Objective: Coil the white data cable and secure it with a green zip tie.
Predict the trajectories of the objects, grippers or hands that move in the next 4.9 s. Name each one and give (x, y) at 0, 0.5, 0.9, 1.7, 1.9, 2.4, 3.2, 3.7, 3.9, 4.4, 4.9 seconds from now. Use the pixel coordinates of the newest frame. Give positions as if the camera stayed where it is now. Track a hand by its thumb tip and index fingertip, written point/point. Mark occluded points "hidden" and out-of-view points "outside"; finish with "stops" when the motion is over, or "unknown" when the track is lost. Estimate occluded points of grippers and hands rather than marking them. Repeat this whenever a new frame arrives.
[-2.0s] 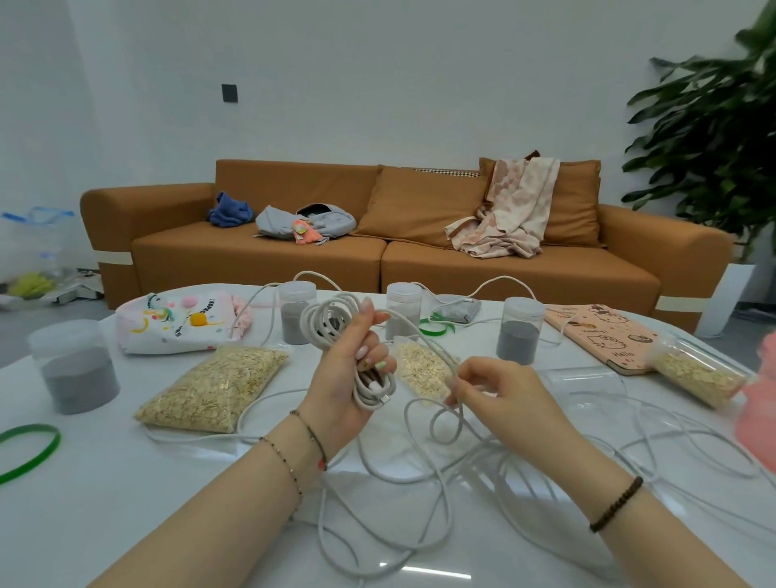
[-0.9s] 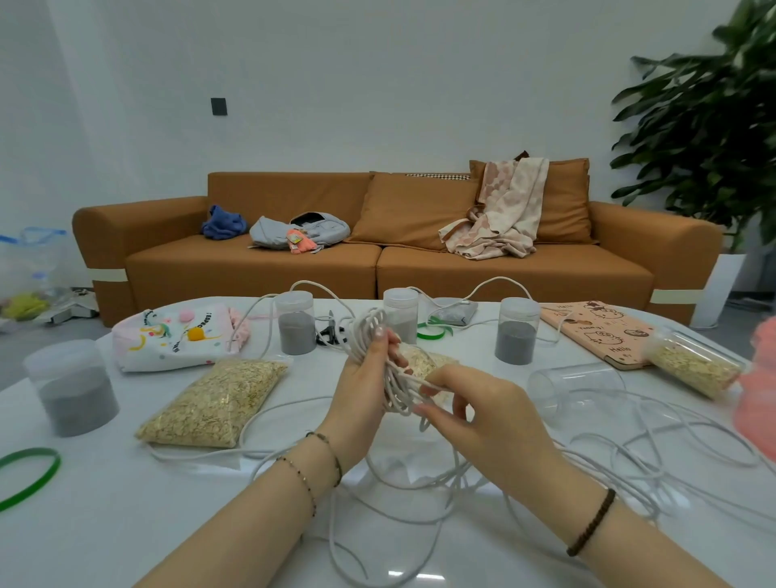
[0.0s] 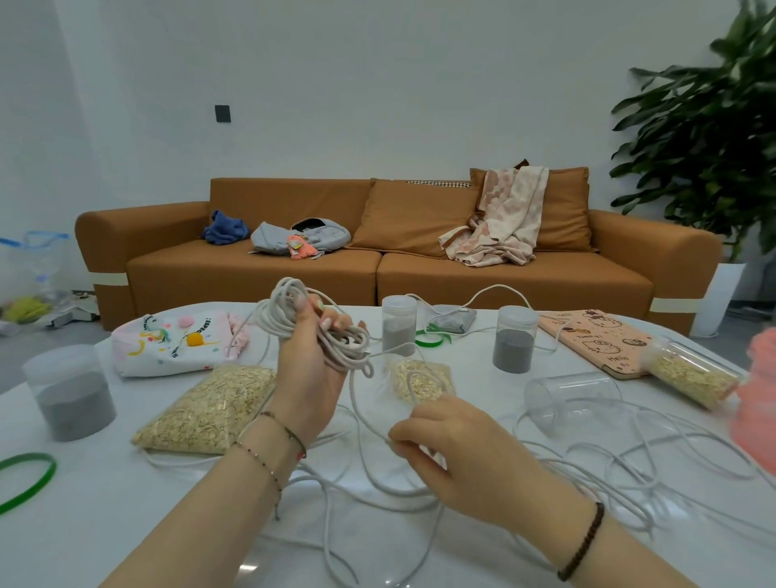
white data cable: (318, 330) (360, 343) (332, 342) (398, 386) (405, 394) (311, 344) (325, 351) (358, 355) (352, 349) (367, 355) (362, 352)
left hand: (300, 293)/(323, 305) (353, 297)/(372, 319) (330, 314)/(349, 346) (418, 348)/(413, 384) (413, 386)/(414, 391) (312, 318)/(324, 334) (318, 317)/(339, 338) (356, 315)/(373, 345) (348, 309)/(371, 345) (355, 316)/(366, 339) (351, 306)/(360, 331)
right hand: (398, 441)/(395, 445) (441, 378)/(426, 394) (459, 370)/(436, 365) (427, 388)/(421, 404) (426, 385)/(418, 394) (414, 431)/(420, 440) (391, 447)/(403, 455) (381, 466)/(372, 478) (394, 458)/(398, 475) (376, 469)/(377, 473) (388, 450)/(376, 468)

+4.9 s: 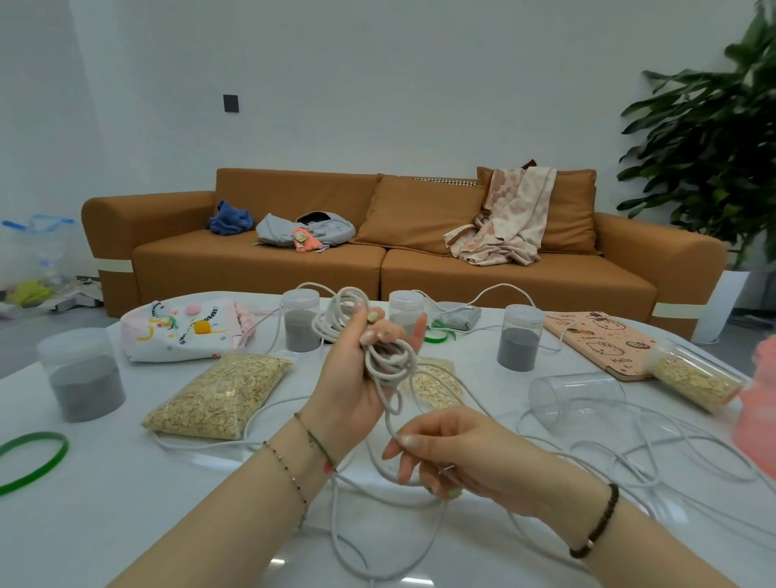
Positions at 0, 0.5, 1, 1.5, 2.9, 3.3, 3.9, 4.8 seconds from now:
white data cable: (373, 343) (387, 344) (408, 386) (416, 407) (329, 332) (410, 378) (423, 403) (374, 348)
left hand: (363, 298)/(372, 323) (381, 297)/(393, 325) (424, 347)/(425, 380) (465, 424)/(449, 412) (344, 302)/(354, 310) (446, 356)/(429, 382) (456, 387)/(444, 405) (427, 335)/(419, 332)
right hand: (397, 440)/(385, 458) (427, 387)/(417, 389) (448, 373)/(433, 368) (475, 359)/(458, 360) (512, 328)/(516, 357) (463, 359)/(457, 323) (476, 346)/(481, 374) (450, 371)/(442, 369)

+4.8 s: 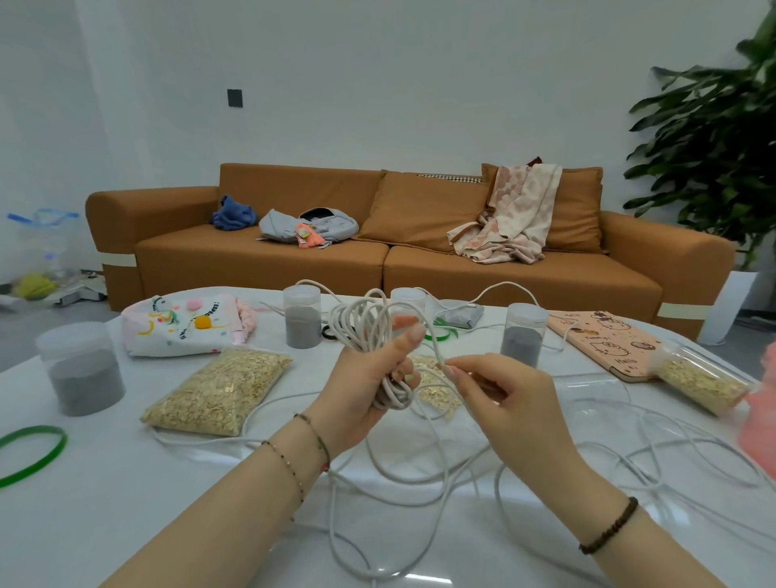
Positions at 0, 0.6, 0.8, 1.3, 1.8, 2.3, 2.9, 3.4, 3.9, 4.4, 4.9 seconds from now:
white data cable: (373, 346) (341, 327) (288, 324) (394, 373) (409, 397) (358, 335) (417, 377) (395, 361) (395, 352) (413, 370) (424, 408)
left hand: (428, 333)/(420, 330) (357, 300)/(378, 325) (291, 288)/(307, 319) (431, 354)/(441, 375) (453, 396)/(462, 411) (395, 305)/(409, 322) (449, 346)/(438, 377) (402, 322)/(413, 347) (399, 315)/(422, 326) (445, 343)/(448, 365) (462, 365)/(461, 396)
right hand: (451, 370)/(443, 368) (436, 384)/(456, 412) (414, 425)/(427, 450) (448, 387)/(462, 397) (445, 390)/(512, 390) (469, 354)/(488, 381) (463, 360)/(466, 378) (432, 388)/(438, 366) (436, 383)/(433, 394) (458, 374)/(451, 376) (468, 368)/(460, 375)

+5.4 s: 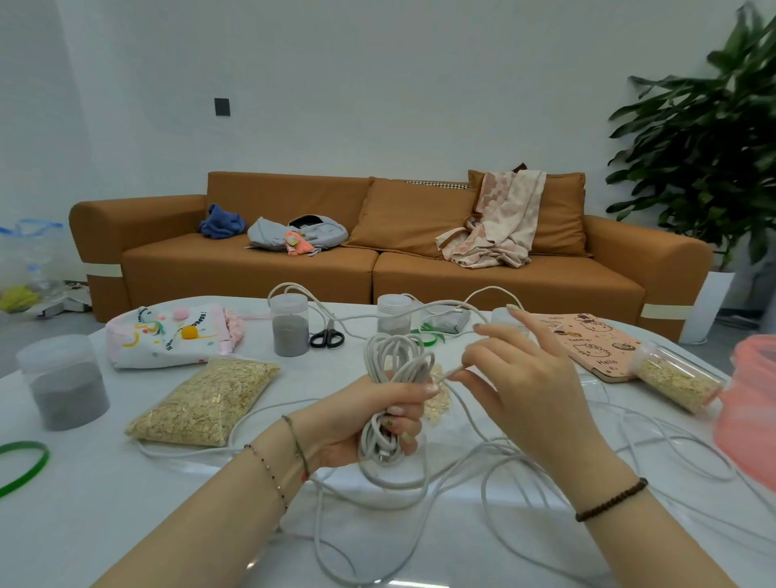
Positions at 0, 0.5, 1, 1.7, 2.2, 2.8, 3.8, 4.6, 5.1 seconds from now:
white data cable: (393, 394) (395, 417) (285, 342) (369, 377) (337, 346) (392, 385) (341, 355) (370, 365) (331, 353)
clear jar of gray powder: (290, 325) (290, 325) (329, 353) (301, 351) stops
left hand: (440, 394)/(421, 394) (424, 449)/(421, 431) (310, 326)/(297, 327) (412, 381)/(408, 373) (366, 315)/(373, 329) (428, 362)/(423, 382) (347, 313)/(375, 342) (391, 326)/(396, 367) (330, 307)/(355, 342)
right hand: (456, 362)/(474, 368) (449, 381)/(453, 373) (539, 327)/(546, 346) (507, 363)/(461, 344) (438, 368)/(440, 388) (410, 402)/(415, 413) (395, 412)/(388, 385) (404, 396)/(437, 411) (408, 407)/(397, 377)

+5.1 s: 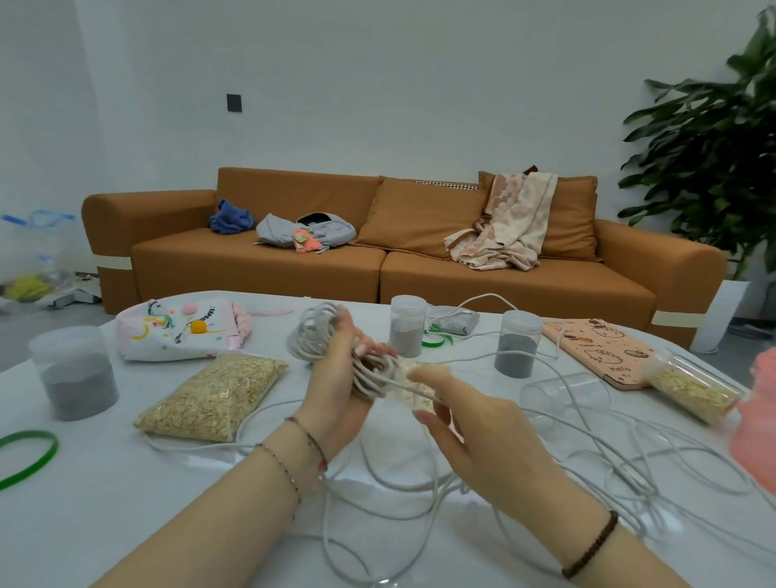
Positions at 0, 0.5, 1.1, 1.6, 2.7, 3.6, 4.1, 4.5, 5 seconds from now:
white data cable: (342, 352) (365, 368) (397, 408) (333, 350) (384, 377) (332, 342) (349, 347) (347, 348) (341, 345)
left hand: (342, 305)/(366, 341) (399, 336)/(388, 361) (437, 383)/(431, 400) (350, 311)/(356, 332) (413, 329)/(402, 375) (326, 299)/(347, 332) (360, 303)/(372, 345) (358, 306)/(366, 349) (344, 301)/(356, 333)
right hand: (420, 409)/(409, 378) (454, 383)/(453, 383) (440, 393)/(479, 400) (456, 369)/(466, 396) (425, 407)/(446, 419) (427, 406)/(437, 412) (414, 388)/(442, 354) (429, 392)/(435, 376) (431, 393)/(438, 395)

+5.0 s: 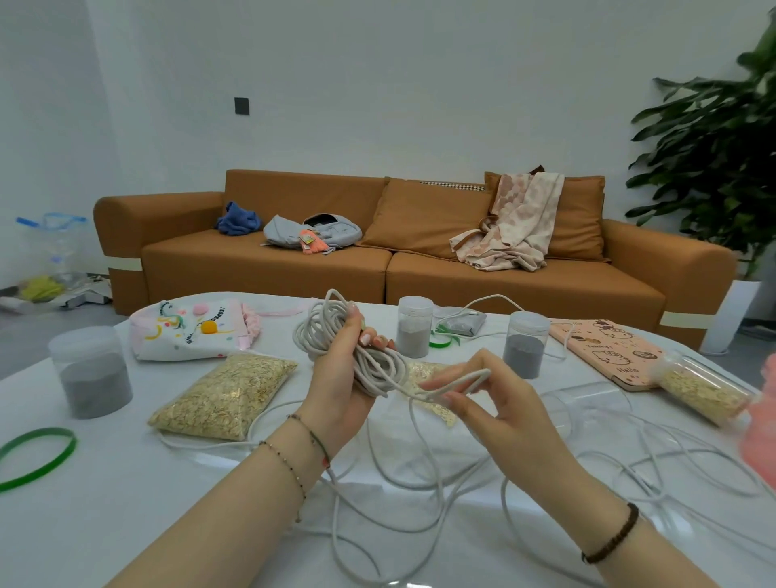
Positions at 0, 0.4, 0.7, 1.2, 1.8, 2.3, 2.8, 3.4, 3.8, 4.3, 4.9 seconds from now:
white data cable: (352, 346) (353, 346) (354, 348) (456, 433) (448, 456) (418, 421) (406, 387) (406, 381) (421, 397) (405, 379) (347, 359)
left hand: (354, 302)/(366, 333) (360, 303)/(368, 341) (366, 306)/(375, 342) (489, 399)/(509, 416) (496, 420)/(481, 451) (457, 372)/(442, 406) (438, 369)/(418, 393) (451, 367)/(438, 385) (466, 391)/(460, 388) (445, 371)/(435, 369) (347, 308)/(352, 349)
right hand: (440, 393)/(447, 395) (468, 346)/(412, 368) (454, 365)/(441, 415) (486, 358)/(497, 403) (453, 374)/(498, 397) (480, 347)/(493, 389) (458, 372)/(465, 400) (442, 392)/(440, 417) (469, 372)/(462, 380) (440, 388)/(454, 387) (418, 429)/(426, 446)

